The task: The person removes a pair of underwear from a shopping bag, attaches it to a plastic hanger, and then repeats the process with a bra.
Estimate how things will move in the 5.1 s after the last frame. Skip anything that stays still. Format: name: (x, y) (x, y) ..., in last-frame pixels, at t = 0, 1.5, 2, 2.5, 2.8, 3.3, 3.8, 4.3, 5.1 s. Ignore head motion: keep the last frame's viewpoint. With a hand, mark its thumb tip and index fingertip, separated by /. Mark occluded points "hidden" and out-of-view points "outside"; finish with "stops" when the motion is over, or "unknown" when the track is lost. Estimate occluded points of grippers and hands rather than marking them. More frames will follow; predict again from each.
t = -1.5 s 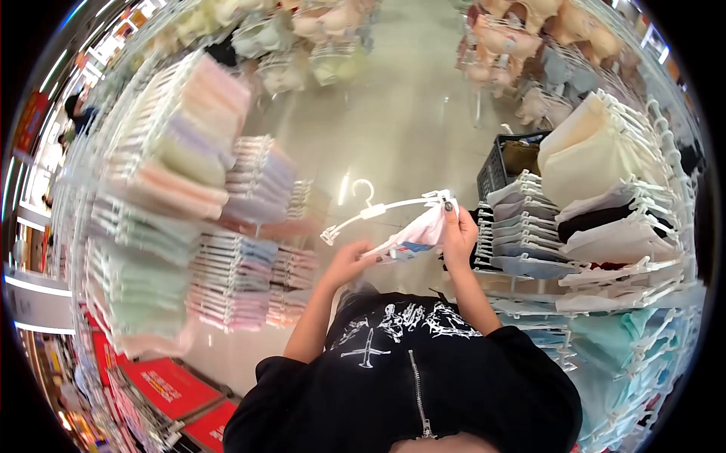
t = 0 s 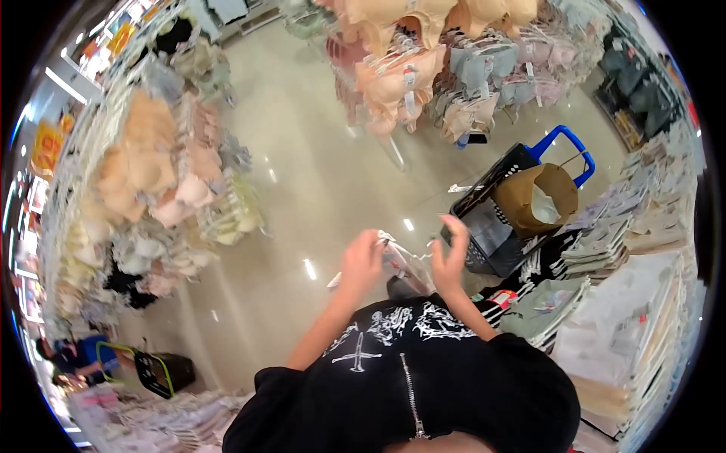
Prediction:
pale pink underwear: (403, 267) (423, 69) (423, 68) (422, 71) (426, 71) (417, 69) (421, 76) (427, 74) (447, 78)
white plastic clip hanger: (406, 251) (439, 73) (438, 71) (438, 75) (442, 74) (435, 70) (432, 70) (444, 67) (484, 76)
left hand: (379, 245)/(378, 240) (419, 53)/(421, 52) (417, 50)/(419, 51) (420, 53)/(421, 53) (420, 53)/(423, 53) (412, 52)/(414, 53) (414, 60)/(415, 63) (399, 52)/(403, 53) (412, 69)/(418, 72)
right hand: (439, 241)/(447, 219) (438, 56)/(434, 58) (432, 57)/(429, 58) (428, 61)/(427, 63) (433, 59)/(431, 60) (423, 56)/(421, 59) (428, 53)/(431, 51) (478, 88)/(475, 88) (505, 93)/(507, 96)

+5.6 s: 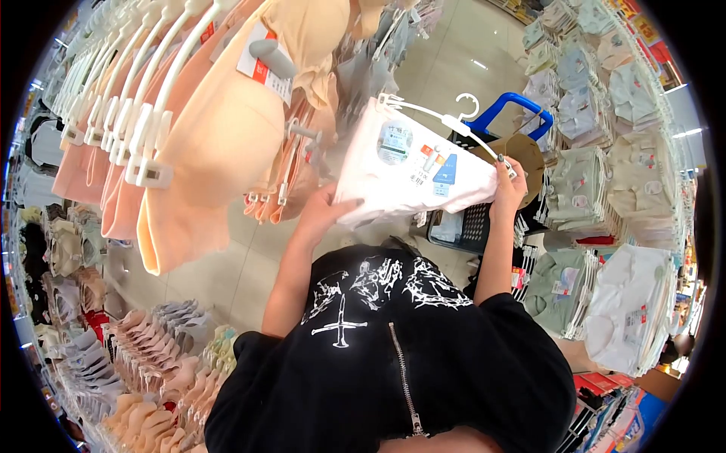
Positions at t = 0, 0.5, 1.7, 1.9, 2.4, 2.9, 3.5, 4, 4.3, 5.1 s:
pale pink underwear: (406, 170) (409, 161) (440, 145) (433, 100) (469, 74) (508, 59) (501, 21) (526, 21) (573, 27) (615, 47)
white plastic clip hanger: (455, 125) (456, 121) (428, 101) (444, 67) (500, 41) (519, 22) (520, 10) (550, 11) (594, 21) (625, 30)
left hand: (356, 202)/(355, 191) (355, 205)/(350, 198) (377, 135)/(379, 137) (420, 94)/(421, 98) (494, 50)/(496, 56) (523, 33)/(523, 35) (522, 21)/(520, 21) (553, 21)/(552, 22) (595, 31)/(594, 31) (627, 38)/(625, 38)
right hand: (501, 161)/(501, 159) (493, 160)/(493, 160) (442, 96)/(445, 95) (450, 66)/(452, 66) (510, 59)/(513, 57) (514, 78)/(518, 77) (507, 64)/(509, 68) (517, 50)/(516, 55) (546, 71)/(545, 75) (546, 66)/(545, 70)

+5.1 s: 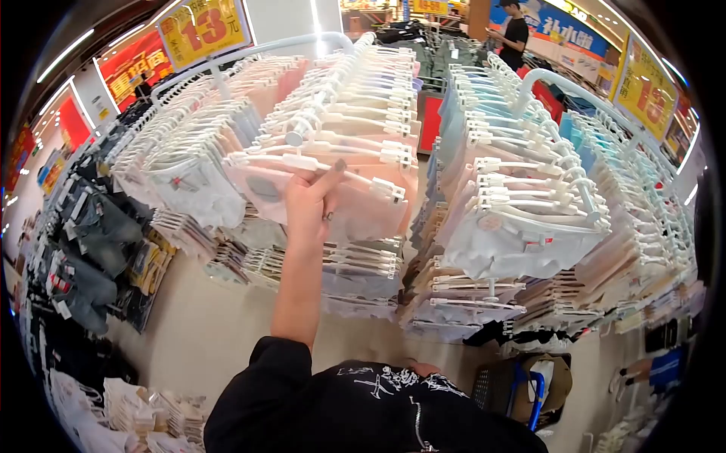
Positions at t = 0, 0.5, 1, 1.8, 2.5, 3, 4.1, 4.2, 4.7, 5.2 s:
pale pink underwear: (329, 202) (329, 194) (345, 203) (345, 203) hidden hidden hidden hidden hidden hidden
white plastic clip hanger: (309, 164) (316, 159) (373, 179) hidden hidden hidden hidden hidden hidden hidden
white padded bra: (540, 376) (540, 376) (540, 376) (540, 376) (534, 385) (551, 394) (546, 417) (545, 423) (535, 447) outside
black shopping basket cart with blue handle: (516, 391) (516, 391) (516, 391) (516, 391) (516, 391) (516, 391) (528, 419) (526, 424) (522, 435) (525, 430)
left hand: (341, 165)/(337, 177) (341, 160)/(345, 158) (405, 281)/(407, 267) (568, 392)/(571, 391) (541, 369)/(544, 368) (564, 388)/(562, 382) (530, 420)/(532, 413) (531, 424)/(533, 418) (525, 452)/(526, 446) unknown
right hand: (408, 374)/(407, 369) (387, 383)/(392, 379) (405, 395)/(408, 394) outside (429, 440)/(425, 439) (478, 443)/(477, 440) (511, 425)/(507, 429) (510, 429)/(506, 433) outside outside

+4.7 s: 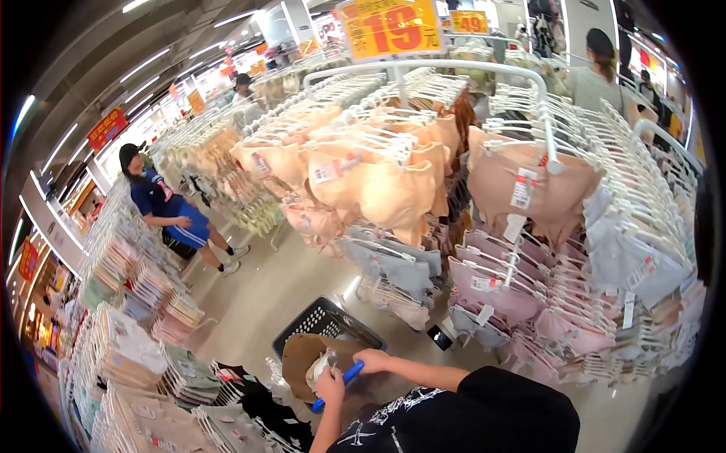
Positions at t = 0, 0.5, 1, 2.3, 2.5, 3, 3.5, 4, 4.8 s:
white padded bra: (323, 368) (311, 354) (409, 325) (403, 365) (407, 362) (410, 356) (391, 371) (403, 375) (412, 401)
left hand: (336, 369)/(333, 375) (327, 323)/(321, 326) (376, 358)/(386, 332) (337, 360)/(330, 356) (342, 372)/(336, 366) (335, 376)/(334, 366) (321, 377)/(319, 375) (267, 386)/(268, 386) (294, 379)/(292, 383)
right hand: (359, 373)/(360, 365) (331, 350)/(327, 338) (413, 284)/(403, 277) (469, 357)/(470, 353) (469, 346)/(476, 341) (484, 325)/(489, 324) (449, 329)/(446, 309) (397, 369)/(389, 362) (420, 408)/(421, 403)

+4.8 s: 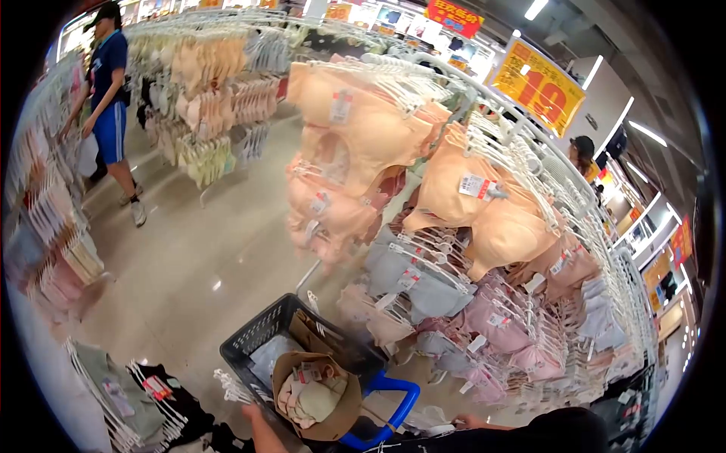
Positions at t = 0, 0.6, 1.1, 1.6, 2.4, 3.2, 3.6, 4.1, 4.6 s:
white padded bra: (431, 421) (432, 428) (431, 435) (470, 437) (534, 432) (541, 426) (545, 427) (549, 420) (547, 415)
white plastic clip hanger: hidden hidden (224, 404) (320, 433) (534, 413) (534, 411) (541, 404) (543, 401) (537, 402)
right hand: (456, 425)/(451, 421) (446, 433)/(441, 430) (449, 444)/(445, 441) unknown

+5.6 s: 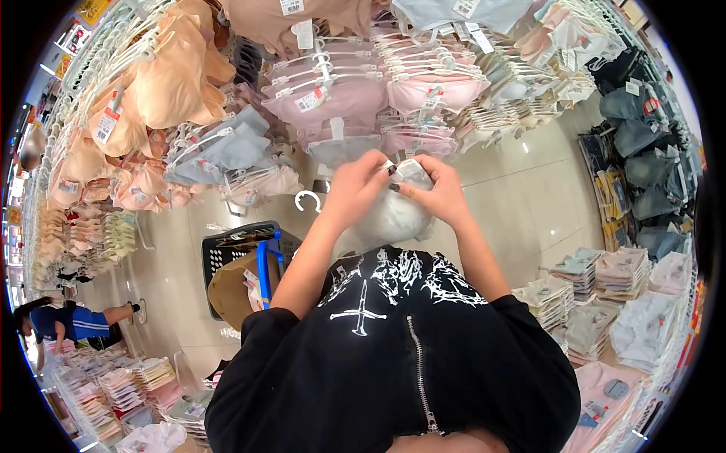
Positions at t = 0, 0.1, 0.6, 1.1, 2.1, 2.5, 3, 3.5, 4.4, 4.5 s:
white padded bra: (397, 210) (396, 210) (407, 191) (410, 191) (426, 182) (425, 183) (413, 185) (365, 208) (306, 262) (301, 277)
white plastic clip hanger: (331, 207) (330, 205) (361, 161) (367, 158) (429, 133) (435, 134) (415, 141) (389, 193) (316, 220) (306, 231)
left hand: (387, 174)/(384, 167) (386, 172)/(384, 164) (383, 183)/(387, 158) (394, 188)/(394, 173) (339, 189)/(333, 186) (325, 169)/(321, 164) (321, 169)/(319, 164) (344, 178)/(341, 172) (280, 251)/(287, 242) (277, 264)/(283, 254)
right hand: (405, 179)/(404, 172) (402, 184)/(404, 177) (423, 167)/(423, 158) (453, 161)/(456, 152) (516, 155)/(515, 150) (514, 157)/(514, 149) (492, 159)/(488, 152) (379, 187)/(375, 167) (318, 231)/(311, 222) (307, 240)/(305, 235)

